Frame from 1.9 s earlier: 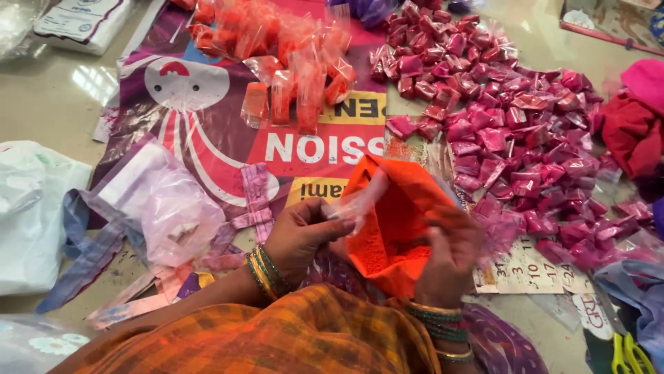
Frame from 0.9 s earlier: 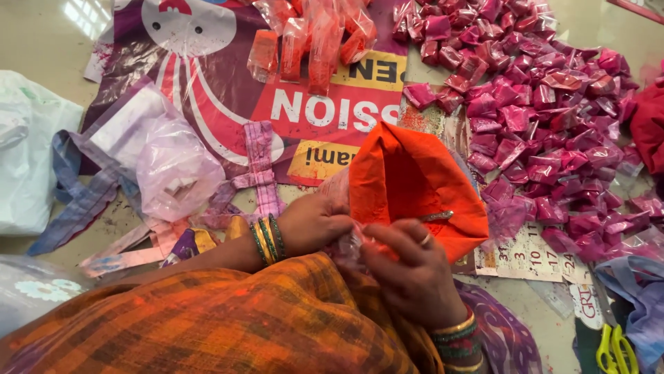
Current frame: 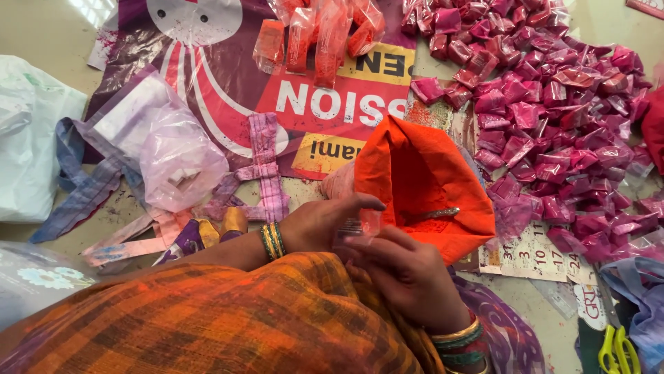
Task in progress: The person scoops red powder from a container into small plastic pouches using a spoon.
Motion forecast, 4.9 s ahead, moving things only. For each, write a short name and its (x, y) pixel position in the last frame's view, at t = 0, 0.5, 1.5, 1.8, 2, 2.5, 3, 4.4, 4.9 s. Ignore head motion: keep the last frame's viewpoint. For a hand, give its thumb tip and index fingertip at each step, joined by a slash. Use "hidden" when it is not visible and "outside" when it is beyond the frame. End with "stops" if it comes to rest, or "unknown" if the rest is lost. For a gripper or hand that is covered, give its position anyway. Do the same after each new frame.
small clear plastic pouch: (356, 231) (362, 224) (362, 210) (368, 205) (386, 207) (368, 209) (368, 213) (350, 215) (354, 234)
metal spoon: (434, 215) (443, 218) (459, 207) (442, 183) (438, 200) (434, 218) (428, 214) (365, 218) (374, 231)
left hand: (356, 263)/(379, 206) (353, 259)/(372, 196) (359, 242)/(364, 180) (366, 237)/(371, 181) (380, 238)/(385, 185) (369, 240)/(366, 188) (365, 246)/(368, 190) (363, 238)/(354, 196) (356, 233)/(362, 220)
right hand: (363, 267)/(354, 249) (459, 216)/(475, 211) (461, 207)/(468, 204) (457, 209)/(454, 186) (451, 212)/(449, 197) (440, 216)/(435, 210) (452, 217)/(443, 213) (407, 249)/(385, 227) (415, 243)/(397, 230)

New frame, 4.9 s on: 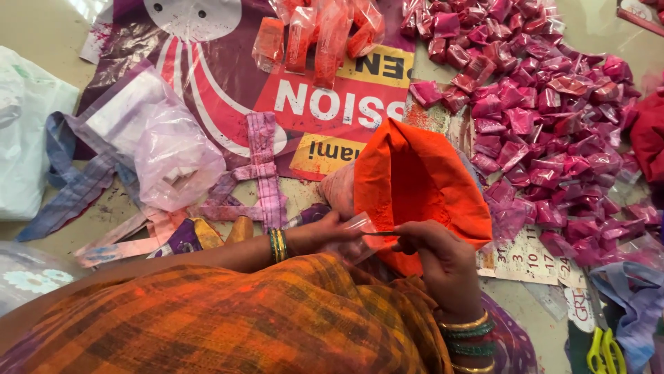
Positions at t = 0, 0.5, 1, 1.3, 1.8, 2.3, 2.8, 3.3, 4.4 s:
small clear plastic pouch: (354, 237) (347, 248) (351, 248) (352, 245) (351, 232) (363, 226) (381, 217) (386, 219) (344, 208)
metal spoon: (379, 234) (356, 249) (432, 214) (428, 212) (437, 218) (443, 210) (440, 216) (428, 219) (427, 226)
left hand: (357, 236)/(361, 223) (350, 216)/(371, 234) (340, 236)/(357, 227) (334, 224)/(360, 234) (345, 204)/(368, 229) (355, 195)/(373, 221) (374, 202)/(369, 208) (376, 197)/(373, 202) (321, 174)/(346, 199)
right hand: (419, 246)/(401, 233) (415, 267)/(391, 250) (452, 219)/(447, 209) (443, 224)/(442, 211) (453, 220)/(446, 215) (484, 226)/(475, 217) (488, 228)/(476, 218) (465, 225)/(452, 215) (440, 225)/(433, 221)

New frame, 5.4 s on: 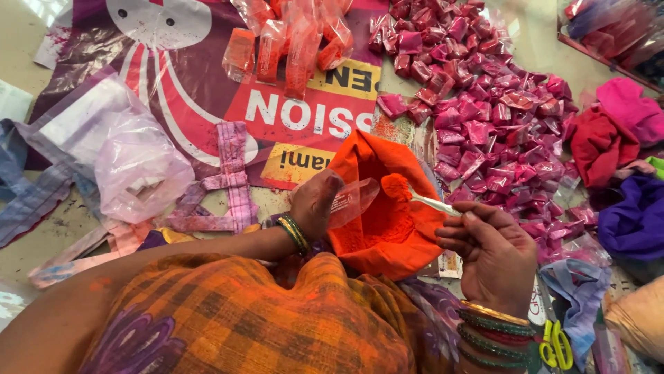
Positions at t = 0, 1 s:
small clear plastic pouch: (352, 202) (345, 187)
left hand: (333, 178)/(338, 190) (312, 151)/(341, 169)
right hand: (473, 215)/(464, 207) (449, 230)/(429, 211)

